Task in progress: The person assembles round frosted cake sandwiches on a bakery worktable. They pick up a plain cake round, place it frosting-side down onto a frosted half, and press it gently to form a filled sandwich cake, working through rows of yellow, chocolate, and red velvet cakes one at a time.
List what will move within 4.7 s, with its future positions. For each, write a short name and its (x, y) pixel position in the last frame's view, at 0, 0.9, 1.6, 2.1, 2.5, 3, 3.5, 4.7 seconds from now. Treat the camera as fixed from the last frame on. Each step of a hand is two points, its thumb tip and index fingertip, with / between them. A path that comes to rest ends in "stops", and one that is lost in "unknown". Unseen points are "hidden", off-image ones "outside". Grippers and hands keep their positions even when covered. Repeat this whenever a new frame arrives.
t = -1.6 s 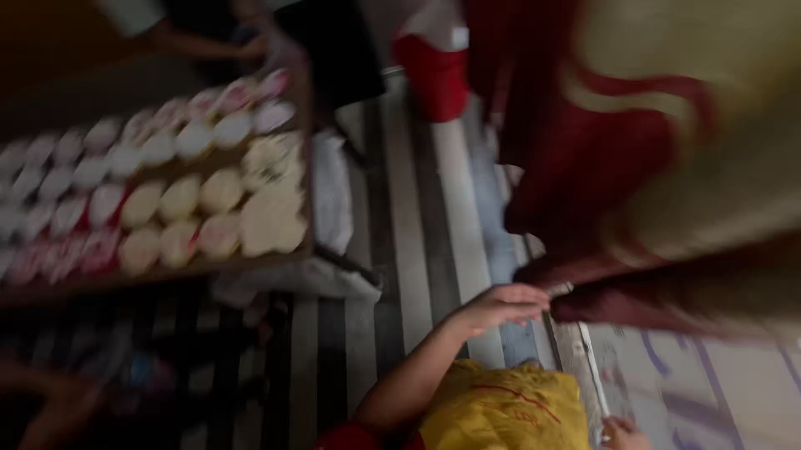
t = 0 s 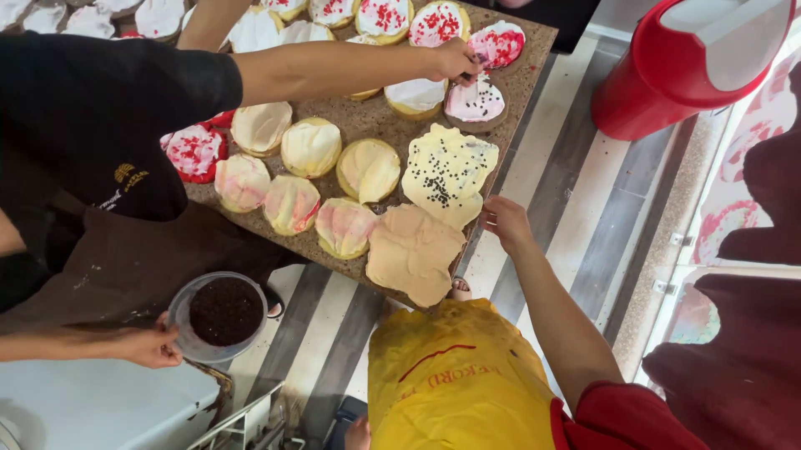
square cake layer with cream and chocolate chips: (449, 172) (467, 199) (453, 204) (454, 212) (467, 214) (478, 297) (475, 277) (462, 255)
right hand: (488, 203)/(484, 202) (513, 205)/(499, 212) (496, 201)/(484, 209) (495, 201)/(485, 207) (511, 206)/(496, 206) (524, 301)/(513, 294) (521, 286)/(517, 276) (503, 237)/(508, 223)

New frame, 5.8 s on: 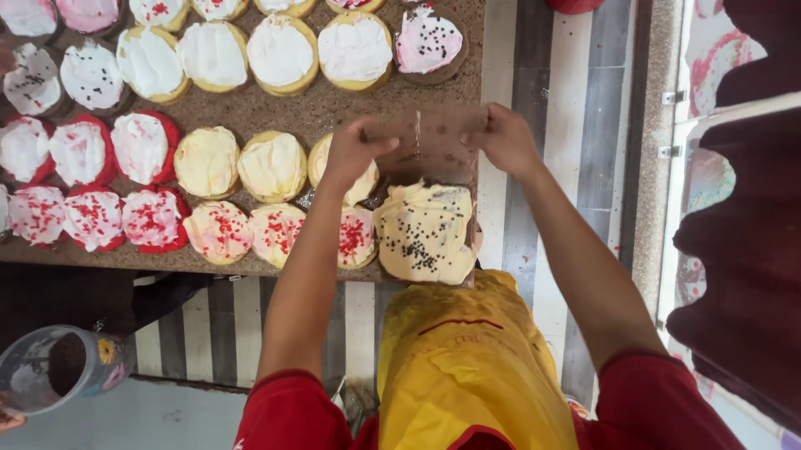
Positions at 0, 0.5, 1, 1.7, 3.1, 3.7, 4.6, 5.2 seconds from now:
plain square chocolate cake layer: (425, 141) (437, 200) (425, 184) (412, 197) (451, 192) (446, 190) (471, 197) (471, 197)
left hand: (394, 145)/(390, 129) (404, 240)/(413, 228) (402, 196)/(406, 183) (409, 235)/(407, 224) (409, 213)/(405, 206) (405, 221)/(392, 211) (477, 201)/(475, 164) (285, 219)/(253, 203)
right hand: (465, 139)/(470, 127) (487, 234)/(482, 225) (488, 195)/(486, 183) (398, 150)/(390, 130) (502, 163)/(510, 158) (490, 159)/(501, 149) (483, 217)/(482, 206) (519, 227)/(507, 214)

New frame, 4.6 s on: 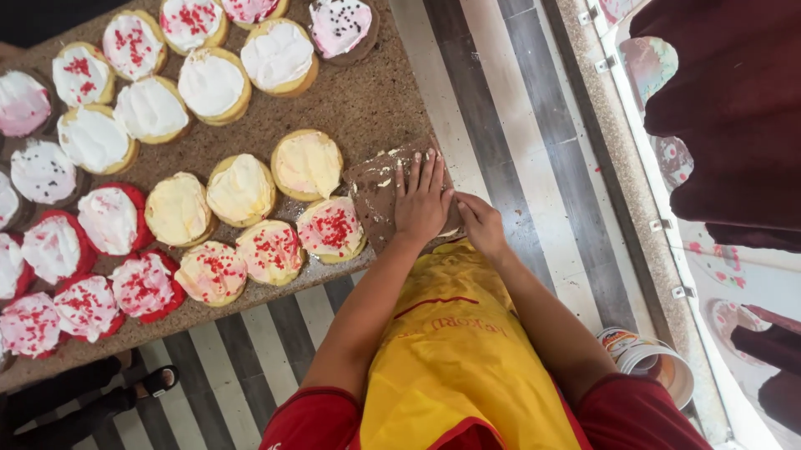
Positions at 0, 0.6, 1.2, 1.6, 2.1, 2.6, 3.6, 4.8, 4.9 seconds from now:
plain square chocolate cake layer: (394, 194) (394, 194) (394, 194) (394, 194) (394, 194) (394, 194) (394, 194) (500, 173) (496, 158)
left hand: (451, 190)/(437, 156) (272, 260)/(238, 254) (385, 237)/(373, 213) (474, 181)/(456, 158) (511, 225)/(530, 202) (534, 208)/(556, 180) (463, 209)/(485, 180) (549, 154)/(525, 141) (545, 144)/(516, 135)
right hand: (461, 204)/(457, 194) (477, 171)/(460, 160) (486, 287)/(478, 279) (478, 259)/(474, 259) (511, 230)/(501, 226) (464, 253)/(461, 253) (455, 227)/(485, 207) (580, 170)/(574, 168) (589, 131)/(581, 132)

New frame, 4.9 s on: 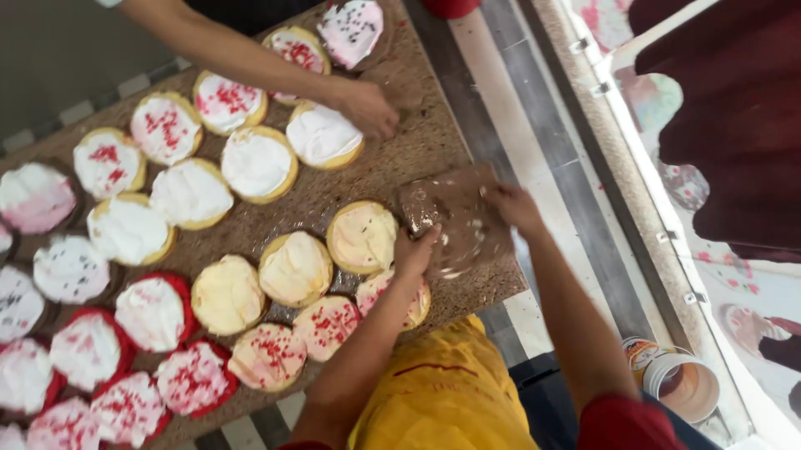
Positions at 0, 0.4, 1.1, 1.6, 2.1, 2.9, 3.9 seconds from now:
plain square chocolate cake layer: (454, 221) (522, 200) stops
left hand: (441, 230)/(422, 225) (445, 248)/(443, 222) (483, 237)/(488, 215) (346, 305)/(334, 283) (290, 336)/(273, 314) (507, 247)/(490, 229) (519, 304)/(509, 286)
right hand: (484, 193)/(484, 193) (526, 191)/(520, 190) (494, 243)/(490, 238) (539, 291)/(538, 286) (520, 341)/(525, 339) (547, 284)/(542, 288) (593, 276)/(602, 270)

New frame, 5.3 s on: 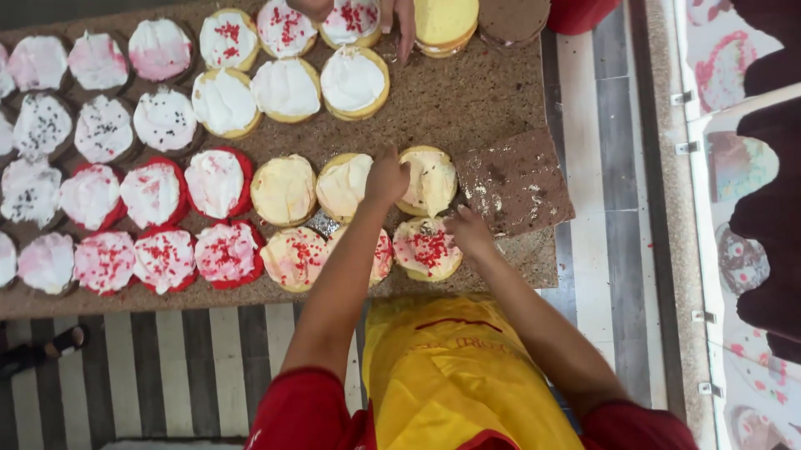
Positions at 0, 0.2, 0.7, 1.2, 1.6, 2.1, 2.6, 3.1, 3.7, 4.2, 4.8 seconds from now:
round yellow cake layer with cream frosting: (427, 180) (425, 177) (401, 188) (406, 218) (415, 227) hidden hidden hidden hidden hidden hidden
plain round yellow cake layer: hidden hidden (382, 150) (382, 150) (411, 163) (380, 208) (353, 199) (355, 202) (324, 204) (324, 204) (408, 211)
left hand: (407, 164)/(392, 145) (405, 158)/(402, 151) (360, 173)/(364, 164) (373, 210)/(376, 195) (404, 153)/(404, 118) (384, 246)/(396, 231) (383, 236)/(391, 211) (360, 198)/(349, 211) (381, 216)/(395, 213) (328, 163)/(331, 151) (399, 208)/(396, 193)
right hand: (447, 217)/(448, 209) (440, 201)/(442, 198) (417, 197)/(420, 195) (426, 237)/(430, 236) (439, 264)/(439, 256) (414, 246)/(412, 240) (399, 192)/(401, 184) (412, 204)/(413, 202) (380, 232)/(378, 228) (348, 247)/(346, 239) (446, 230)/(446, 231)

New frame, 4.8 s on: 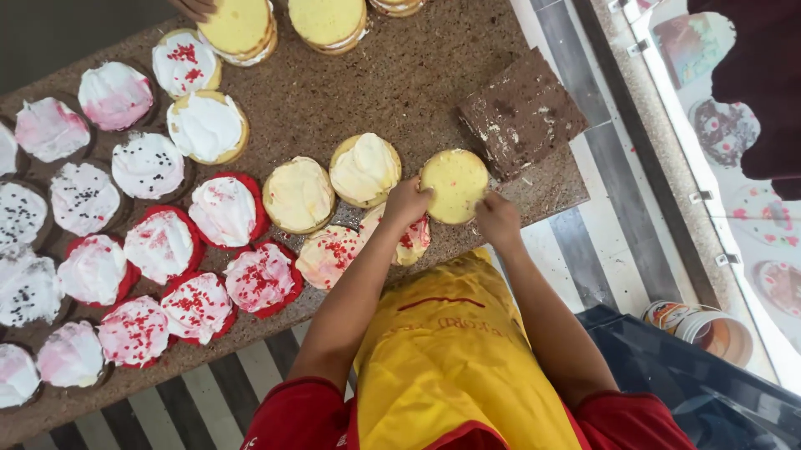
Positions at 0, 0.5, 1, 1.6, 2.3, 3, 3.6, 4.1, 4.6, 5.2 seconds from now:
plain round yellow cake layer: (453, 185) (490, 156) (440, 105) stops
round yellow cake layer with cream frosting: (365, 169) (365, 169) (406, 196) (420, 221) (421, 217) hidden hidden hidden hidden hidden
plain round yellow cake layer: hidden hidden hidden (388, 160) (407, 159) (403, 212) (410, 201) (431, 216) stops
left hand: (431, 191)/(423, 179) (402, 164)/(387, 147) (399, 199)/(396, 176) (395, 215)/(397, 197) (397, 154)/(393, 137) (418, 244)/(425, 223) (398, 182)/(388, 173) (412, 220)/(429, 218) (374, 151)/(381, 137) (338, 197)/(339, 186)
right hand: (481, 202)/(481, 204) (487, 174)/(484, 168) (444, 210)/(445, 200) (445, 236)/(451, 223) (434, 248)/(431, 242) (420, 180)/(416, 175) (438, 212)/(434, 206) (450, 205)/(446, 206) (413, 226)/(409, 219) (412, 239)/(400, 217)

